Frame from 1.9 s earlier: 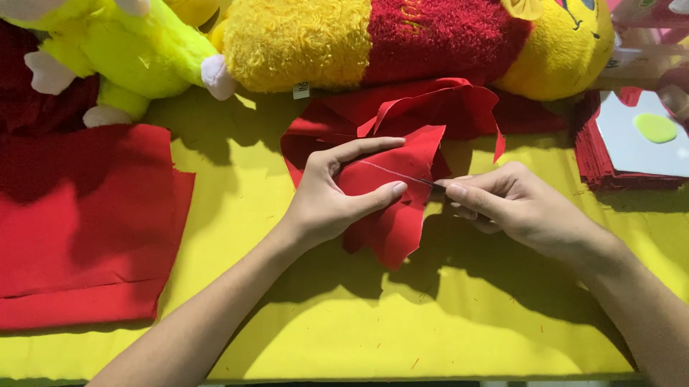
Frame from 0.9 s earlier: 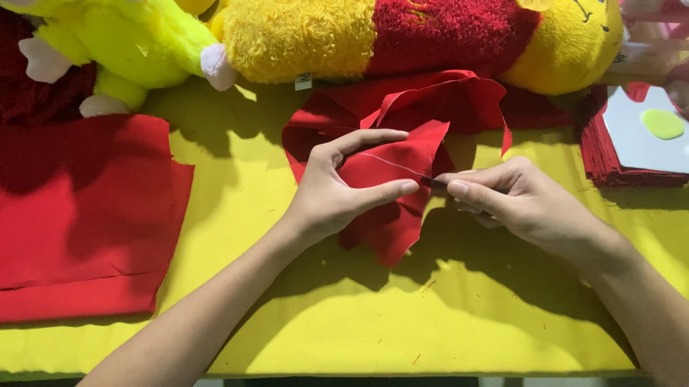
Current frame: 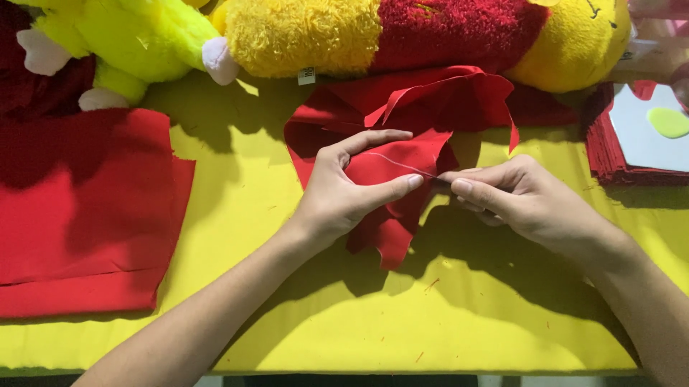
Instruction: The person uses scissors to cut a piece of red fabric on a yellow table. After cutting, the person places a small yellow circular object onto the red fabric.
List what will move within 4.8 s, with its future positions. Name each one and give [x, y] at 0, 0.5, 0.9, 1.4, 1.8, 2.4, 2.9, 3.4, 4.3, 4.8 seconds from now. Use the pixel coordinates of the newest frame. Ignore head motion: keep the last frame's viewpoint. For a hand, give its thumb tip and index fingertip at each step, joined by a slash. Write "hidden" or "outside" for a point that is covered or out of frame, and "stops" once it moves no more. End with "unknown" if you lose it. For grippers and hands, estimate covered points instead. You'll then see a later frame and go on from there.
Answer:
small red fabric piece: [396, 191] [394, 192] [393, 192] [391, 190] [392, 177] [393, 175] [392, 173] [394, 174] [401, 174] [401, 173]
left hand: [420, 178]/[413, 138] [417, 176]/[414, 137] [415, 178]/[412, 138] [414, 178]/[410, 135] [412, 173]/[408, 126] [413, 173]/[410, 124] [413, 170]/[408, 121] [413, 174]/[409, 122] [420, 180]/[415, 123] [422, 178]/[415, 121]
right hand: [456, 188]/[453, 219] [456, 186]/[452, 218] [455, 188]/[458, 220] [454, 188]/[437, 203] [452, 188]/[438, 171] [451, 188]/[435, 172] [450, 185]/[437, 181] [448, 187]/[432, 173] [447, 189]/[436, 172] [446, 184]/[440, 190]

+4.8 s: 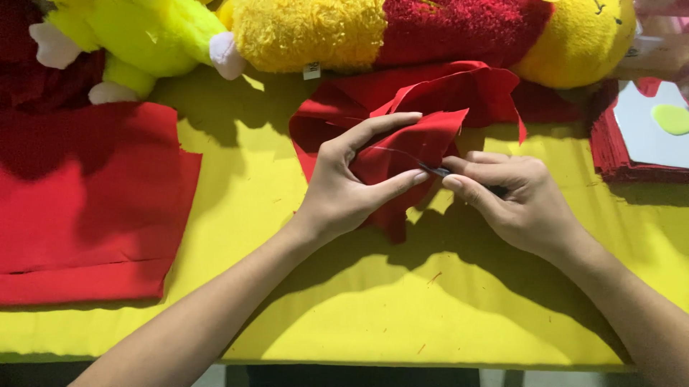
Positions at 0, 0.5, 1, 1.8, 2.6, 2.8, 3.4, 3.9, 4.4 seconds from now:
left hand: [426, 172]/[419, 115] [426, 172]/[417, 113] [429, 173]/[421, 116] [429, 176]/[424, 119] [429, 178]/[425, 120] [430, 177]/[424, 119] [433, 180]/[425, 120] [433, 186]/[429, 126] [435, 192]/[433, 129]
right hand: [450, 180]/[444, 186] [451, 181]/[442, 176] [447, 182]/[441, 182] [447, 183]/[442, 179] [448, 183]/[454, 201] [451, 186]/[448, 196] [449, 185]/[449, 194] [444, 183]/[455, 205] [445, 183]/[441, 198]

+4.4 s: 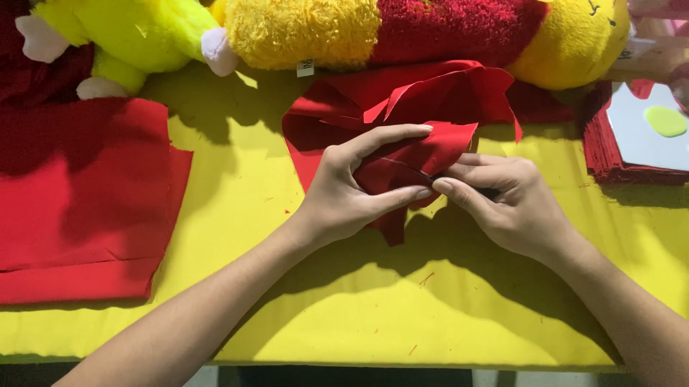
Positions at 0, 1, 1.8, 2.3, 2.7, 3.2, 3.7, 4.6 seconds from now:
small red fabric piece: [409, 172] [417, 168] [421, 168] [422, 169] [422, 168] [439, 171] stops
left hand: [427, 191]/[425, 128] [414, 178]/[419, 130] [420, 183]/[425, 137] [424, 189]/[430, 138] [424, 183]/[428, 135] [416, 182]/[423, 135] [419, 189]/[427, 140] [416, 184]/[422, 130]
right hand: [438, 182]/[434, 197] [447, 181]/[445, 193] [445, 181]/[439, 186] [441, 181]/[442, 190] [447, 176]/[445, 186] [443, 185]/[434, 169] stops

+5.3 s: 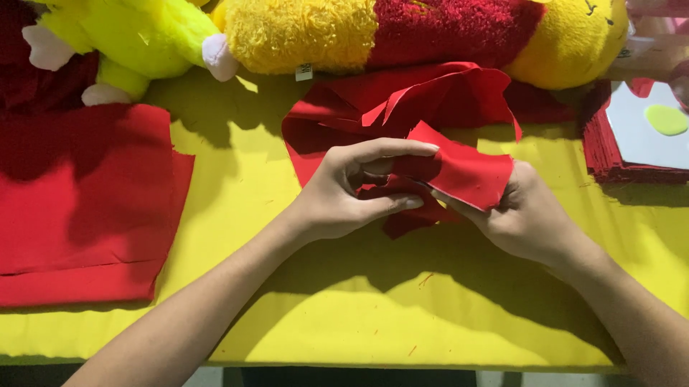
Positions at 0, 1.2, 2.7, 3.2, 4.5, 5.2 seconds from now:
small dark scissors: [427, 187] [425, 185] [430, 169] [431, 173] hidden hidden
small red fabric piece: [441, 180] [441, 180] [440, 173] [441, 175] [427, 159] [430, 178]
left hand: [418, 203]/[432, 152] [424, 206]/[436, 148] [417, 189]/[422, 134] [418, 193]/[424, 141] [397, 152]/[380, 85] [417, 187]/[405, 107]
right hand: [436, 197]/[423, 175] [440, 192]/[435, 189] [440, 177]/[430, 166] [441, 182]/[433, 168] [466, 149]/[466, 183] [453, 164]/[445, 168]

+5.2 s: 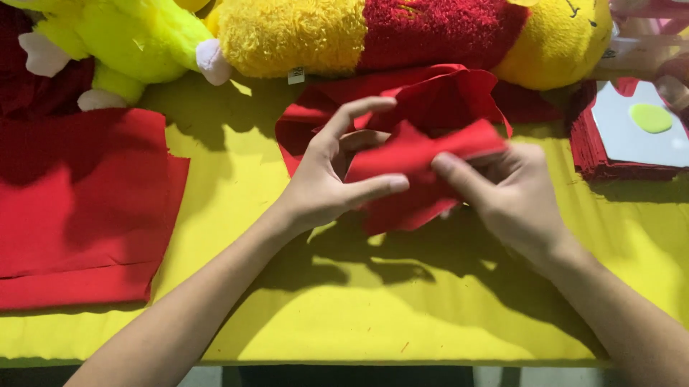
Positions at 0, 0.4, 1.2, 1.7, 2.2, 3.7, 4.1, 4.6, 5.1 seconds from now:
small red fabric piece: [418, 175] [405, 154] [644, 87] [592, 113] [596, 108] [444, 149] [642, 109] [661, 117] [649, 122]
white template with yellow disc: [638, 125] [638, 125] [638, 125] [638, 125] [641, 116] [481, 173] stops
left hand: [404, 184]/[391, 106] [379, 140]/[358, 88] [578, 88]/[609, 63] [556, 107]/[580, 102] [582, 108]/[590, 78] [439, 142]/[453, 131] [621, 102]/[635, 82] [628, 109]/[633, 99] [625, 119]/[627, 109]
right hand: [440, 162]/[433, 166] [459, 176]/[461, 209] [646, 155]/outside [646, 158]/[653, 147] [641, 156]/[650, 142] [526, 170]/[529, 174] [636, 118]/[668, 71] outside [682, 102]/outside

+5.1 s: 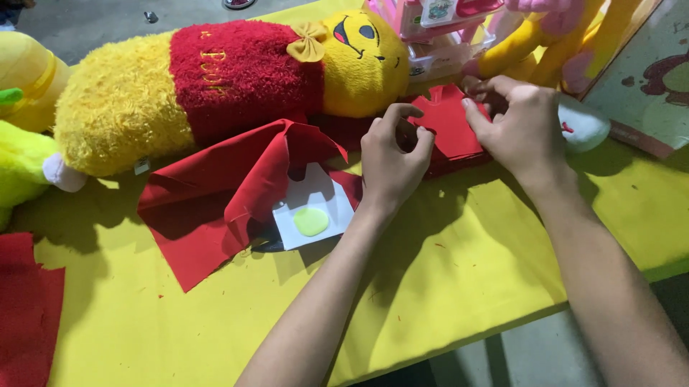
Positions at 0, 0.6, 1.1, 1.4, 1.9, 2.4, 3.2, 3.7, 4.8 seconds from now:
small red fabric piece: [447, 125] [439, 128] [444, 127] [442, 126] [435, 125] [428, 121] [440, 124] [438, 124] [429, 135]
large crumpled red fabric: [233, 193] [233, 193] [233, 193] [233, 193] [233, 193] [233, 193] [233, 193] [233, 193] [254, 187]
white template with yellow disc: [311, 210] [311, 210] [311, 210] [311, 210] [311, 210] [311, 210] [311, 210] [311, 210] [294, 222]
left hand: [423, 130]/[421, 121] [405, 122]/[407, 111] [415, 123]/[408, 111] [422, 126]/[407, 109] [425, 128]/[407, 109] [424, 125]/[406, 108] [425, 130]/[419, 115] [452, 152]/[437, 127] [226, 173]/[223, 146]
right hand: [467, 102]/[472, 100] [438, 148]/[422, 112] [437, 172]/[443, 131] [432, 167]/[442, 127] [427, 122]/[430, 95] [419, 111]/[427, 98] [461, 110]/[450, 103] [451, 111]/[449, 103] [286, 256]/[301, 204]

